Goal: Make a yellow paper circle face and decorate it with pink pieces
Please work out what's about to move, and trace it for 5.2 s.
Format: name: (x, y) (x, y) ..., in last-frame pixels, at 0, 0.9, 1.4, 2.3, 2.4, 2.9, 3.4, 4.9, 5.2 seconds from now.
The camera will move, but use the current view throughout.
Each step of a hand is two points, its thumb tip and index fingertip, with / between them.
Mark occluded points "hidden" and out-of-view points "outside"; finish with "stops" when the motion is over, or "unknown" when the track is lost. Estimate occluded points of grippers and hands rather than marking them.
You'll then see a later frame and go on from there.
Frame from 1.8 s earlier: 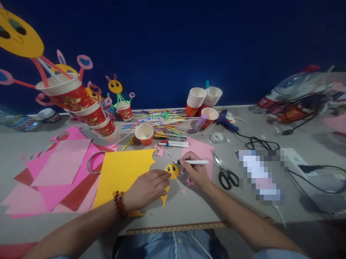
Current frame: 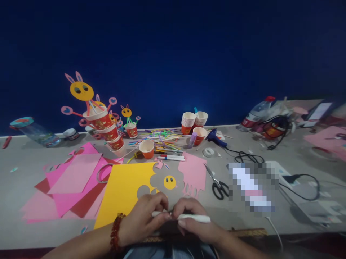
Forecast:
white marker with black cap: (188, 217) (173, 167) (172, 157) stops
white marker with red cap: (172, 158) (172, 158) (172, 158) (178, 152) (181, 157) (189, 188) (189, 180) (186, 182) (186, 182)
left hand: (171, 216)/(167, 212) (166, 168)/(165, 169) (168, 165)/(167, 164) (170, 159)/(169, 154) (170, 160)/(169, 155) (176, 197)/(169, 200) (168, 204)/(167, 200) stops
right hand: (177, 221)/(173, 221) (186, 156)/(185, 158) (185, 157)/(185, 157) (193, 154)/(191, 153) (192, 158)/(194, 158) (176, 183)/(183, 192) (177, 178)/(180, 179) (176, 179)/(178, 183) (178, 179)/(179, 183)

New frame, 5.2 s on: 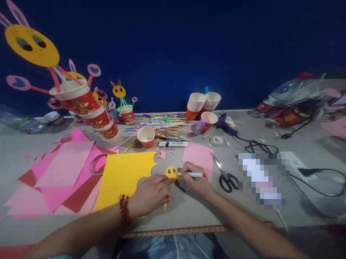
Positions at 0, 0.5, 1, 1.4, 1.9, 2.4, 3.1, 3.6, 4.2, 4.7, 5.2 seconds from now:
white marker with red cap: (192, 175) (194, 174) (190, 171) (186, 173) (185, 173) (186, 172) (184, 174) (187, 171) (192, 167) (204, 180) (199, 191)
left hand: (171, 199)/(168, 194) (172, 199)/(168, 194) (171, 201)/(169, 193) (172, 202)/(169, 193) (172, 202)/(169, 193) (172, 202)/(169, 193) (172, 203)/(169, 193) (171, 202)/(170, 194) (171, 202)/(170, 193) (169, 183)/(167, 189) (178, 197)/(172, 197)
right hand: (183, 173)/(185, 177) (183, 172)/(185, 176) (179, 172)/(182, 173) (178, 172)/(180, 177) (177, 173)/(179, 177) (178, 172)/(180, 176) (177, 173)/(177, 176) (178, 171)/(180, 175) (181, 166)/(184, 169) (192, 176)/(196, 181) (188, 194)/(192, 200)

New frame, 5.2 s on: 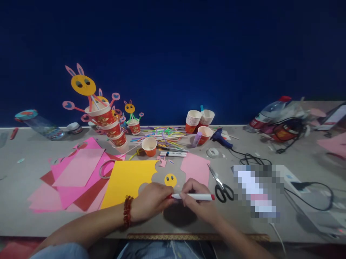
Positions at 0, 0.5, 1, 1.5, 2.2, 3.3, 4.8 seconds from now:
white marker with red cap: (194, 196) (193, 201) (190, 215) (197, 185) (177, 158) stops
small pink paper sheet with cutouts: (196, 170) (196, 170) (196, 170) (196, 170) (196, 173) (195, 173) (192, 181)
left hand: (174, 200)/(169, 201) (184, 214)/(181, 208) (173, 219)/(179, 197) (184, 189)/(184, 181) (177, 170)/(178, 169) (164, 198)/(170, 187) (160, 190)/(164, 183)
right hand: (181, 193)/(185, 200) (183, 202)/(184, 202) (178, 207)/(176, 211) (189, 178)/(186, 178) (203, 195)/(201, 200) (177, 208)/(176, 190) (190, 215)/(187, 192)

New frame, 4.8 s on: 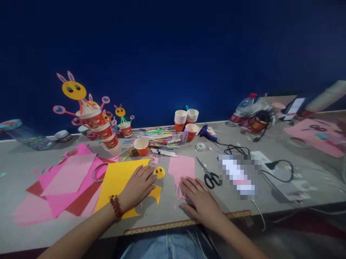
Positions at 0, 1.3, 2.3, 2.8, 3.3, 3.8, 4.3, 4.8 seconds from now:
thin black pen: hidden (165, 147) (162, 146) (182, 163) (199, 190) (210, 180) (199, 180) (197, 181)
left hand: (153, 184)/(157, 177) (180, 214)/(184, 191) (180, 211)/(181, 187) (166, 178)/(167, 166) (180, 199)/(174, 202) (176, 200)/(175, 197) (177, 204)/(182, 190) (177, 204)/(182, 190)
right hand: (183, 202)/(179, 183) (196, 166)/(193, 164) (165, 147)/(166, 148) (186, 161)/(186, 164) (188, 181)/(196, 191) (197, 179)/(200, 179) (188, 182)/(191, 184) (188, 181)/(191, 186)

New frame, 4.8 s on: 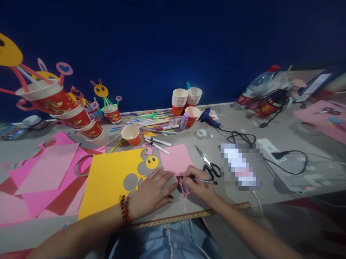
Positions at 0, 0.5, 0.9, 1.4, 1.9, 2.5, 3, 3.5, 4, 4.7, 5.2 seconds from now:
right hand: (186, 177)/(189, 182) (187, 170)/(187, 174) (185, 179)/(188, 181) (185, 177)/(188, 182) (184, 176)/(186, 180) (185, 177)/(187, 181) (185, 178)/(188, 182) (186, 179)/(189, 184) (188, 177)/(191, 182) (185, 176)/(187, 180) (185, 175)/(188, 180)

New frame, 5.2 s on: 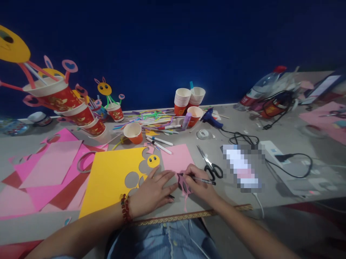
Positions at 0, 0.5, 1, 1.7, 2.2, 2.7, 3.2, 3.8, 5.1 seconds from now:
thin black pen: (197, 179) (198, 180) (200, 181) (200, 181) (200, 182) (200, 181) (202, 181) (208, 180) (203, 179)
right hand: (186, 175)/(189, 180) (187, 176)/(190, 181) (189, 177)/(191, 182) (189, 179)/(192, 183) (189, 180)/(192, 184) (189, 180)/(192, 185) (190, 179)/(192, 185) (193, 175)/(193, 176) (192, 175)/(193, 180)

